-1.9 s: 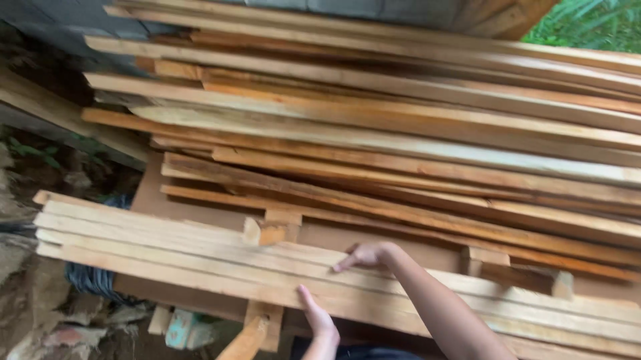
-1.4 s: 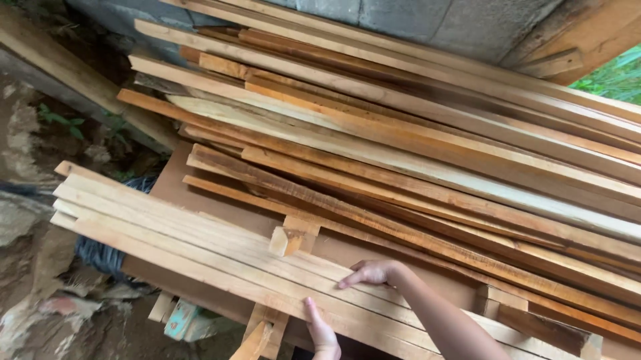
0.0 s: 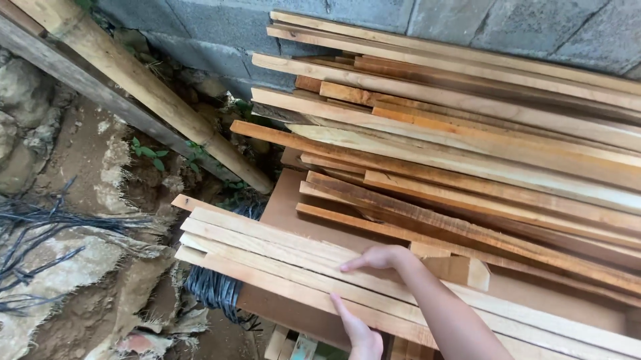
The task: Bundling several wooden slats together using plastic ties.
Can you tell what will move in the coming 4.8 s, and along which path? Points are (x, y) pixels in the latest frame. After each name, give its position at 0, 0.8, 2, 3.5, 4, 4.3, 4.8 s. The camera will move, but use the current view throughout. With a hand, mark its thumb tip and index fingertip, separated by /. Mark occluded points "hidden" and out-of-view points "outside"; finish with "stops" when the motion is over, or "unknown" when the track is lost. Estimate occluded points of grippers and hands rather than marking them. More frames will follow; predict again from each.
bundle of pale wooden slats: (401, 295) (348, 279) (385, 294) (385, 294) (385, 294) (357, 274) (340, 268)
black plastic tie: hidden hidden hidden (355, 214) (372, 242) (343, 237) (296, 213)
left hand: (331, 299)/(349, 287) (327, 303)/(343, 288) (235, 320)/(236, 315) (237, 297)/(228, 281) (313, 296)/(324, 290) (312, 299)/(330, 278) (317, 287)/(344, 268)
right hand: (344, 272)/(361, 263) (343, 274)/(353, 267) (240, 333)/(244, 316) (360, 242)/(359, 241) (361, 237)/(356, 230) (345, 237)/(348, 237) (344, 237)/(345, 250)

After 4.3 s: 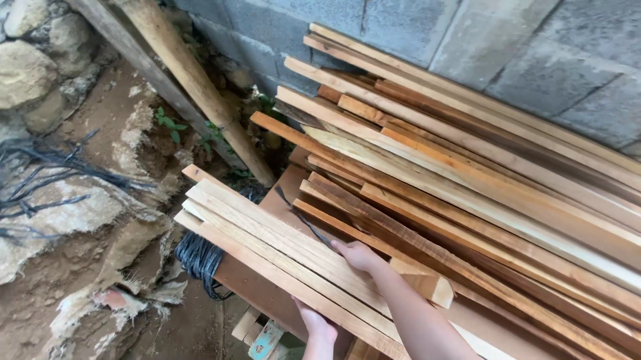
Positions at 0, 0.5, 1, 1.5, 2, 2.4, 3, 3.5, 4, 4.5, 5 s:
bundle of pale wooden slats: (335, 282) (321, 272) (324, 279) (324, 279) (408, 332) stops
black plastic tie: (330, 245) (292, 212) (294, 215) (293, 311) (292, 309) (309, 316) (372, 256) (350, 256) (354, 256) (356, 256) (349, 262)
left hand: (289, 295)/(309, 281) (296, 285)/(325, 275) (292, 284)/(325, 276) (297, 292)/(321, 285) (305, 304)/(317, 301) (307, 320)/(308, 313) (314, 323)/(318, 314) (329, 341)/(329, 339) (329, 332)/(327, 331) (314, 317)/(314, 314) (350, 301)/(344, 303)
right hand: (332, 245)/(336, 246) (331, 244)/(330, 258) (332, 248)/(331, 256) (336, 247)/(346, 259) (346, 241)/(353, 257) (350, 261)/(350, 261) (359, 261)/(358, 268) (352, 264)/(353, 264) (355, 265)/(353, 262) stops

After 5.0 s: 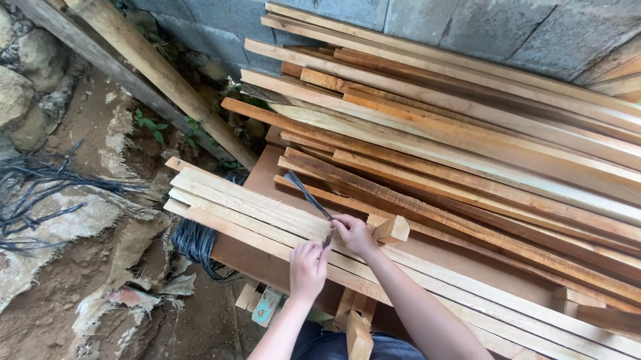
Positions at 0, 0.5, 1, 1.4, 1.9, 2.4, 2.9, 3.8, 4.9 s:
black plastic tie: (329, 220) (327, 245) (335, 212) (327, 245) (332, 237) (328, 241) (328, 243) (340, 228) (332, 240)
left hand: (329, 251)/(325, 254) (333, 233)/(337, 225) (322, 249)/(322, 245) (342, 210)/(344, 207) (346, 203)/(338, 213) (333, 225)/(332, 233) (334, 231)/(332, 231) (336, 232)/(331, 244) (330, 230)/(333, 241)
right hand: (334, 222)/(331, 222) (333, 233)/(330, 231) (336, 219)/(334, 215) (337, 225)/(337, 232) (338, 218)/(335, 226) (340, 220)/(343, 219) (342, 234)/(339, 234) (346, 210)/(344, 219) (346, 214)/(339, 219)

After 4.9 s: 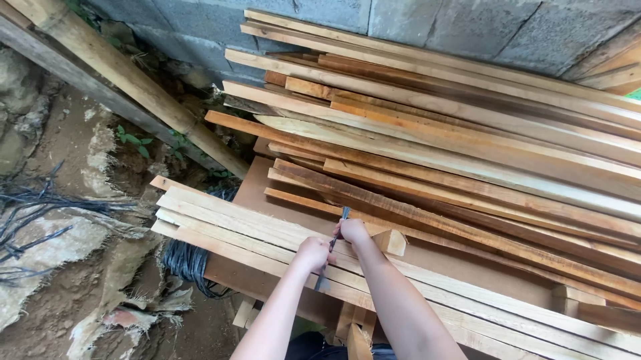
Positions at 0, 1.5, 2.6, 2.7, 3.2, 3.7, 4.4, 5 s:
black plastic tie: (330, 250) (335, 250) (333, 231) (335, 234) (337, 237) (334, 245) stops
left hand: (327, 242)/(331, 253) (333, 252)/(329, 266) (332, 256)/(327, 269) (332, 257)/(327, 269) (335, 258)/(328, 271) (335, 253)/(332, 264) (338, 229)/(331, 245) (335, 243)/(332, 258)
right hand: (342, 221)/(335, 228) (338, 232)/(338, 241) (332, 254)/(328, 243) (333, 258)/(330, 248) (334, 257)/(331, 252) (338, 229)/(342, 237) (341, 227)/(340, 232) (336, 223)/(332, 228)

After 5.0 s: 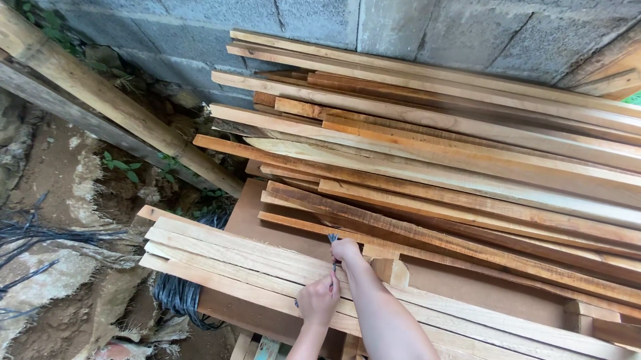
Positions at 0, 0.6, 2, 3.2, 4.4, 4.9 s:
black plastic tie: (334, 270) (337, 270) hidden (329, 291) (333, 276) (331, 281)
left hand: (334, 273)/(332, 288) (333, 269)/(334, 284) (334, 268)/(335, 271) (340, 262)/(336, 283) (325, 285)/(326, 294) (330, 241)/(328, 242)
right hand: (335, 245)/(330, 250) (341, 256)/(341, 258) (333, 251)/(336, 251) (338, 239)/(337, 255) (338, 244)/(337, 251) (332, 249)/(331, 257)

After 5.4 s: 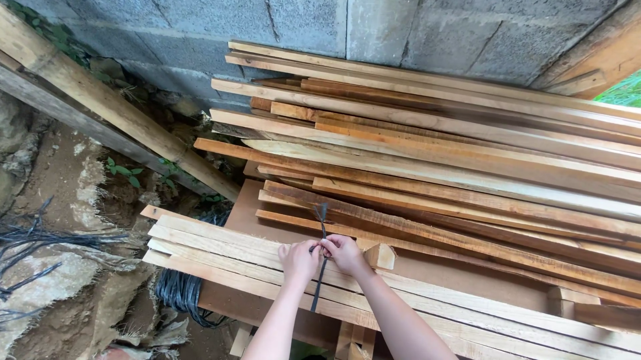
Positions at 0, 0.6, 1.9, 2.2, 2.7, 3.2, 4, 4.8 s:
bundle of pale wooden slats: (381, 300) (381, 300) (381, 300) (381, 300) (381, 300) (381, 300) (381, 300) (369, 292)
black plastic tie: (322, 272) (322, 270) (322, 276) (322, 275) (321, 275) (330, 258) (328, 249) (322, 272)
left hand: (318, 247)/(317, 246) (323, 245)/(321, 248) (322, 249)/(321, 249) (317, 244)/(316, 243) (322, 240)/(320, 237) (328, 249)/(322, 250) (327, 251)/(324, 255) (296, 285)/(305, 281)
right hand: (322, 241)/(318, 245) (325, 249)/(324, 243) (334, 257)/(337, 258) (335, 271)/(341, 272) (319, 250)/(325, 238) (328, 231)/(323, 238) (327, 225)/(322, 232) (302, 268)/(323, 265)

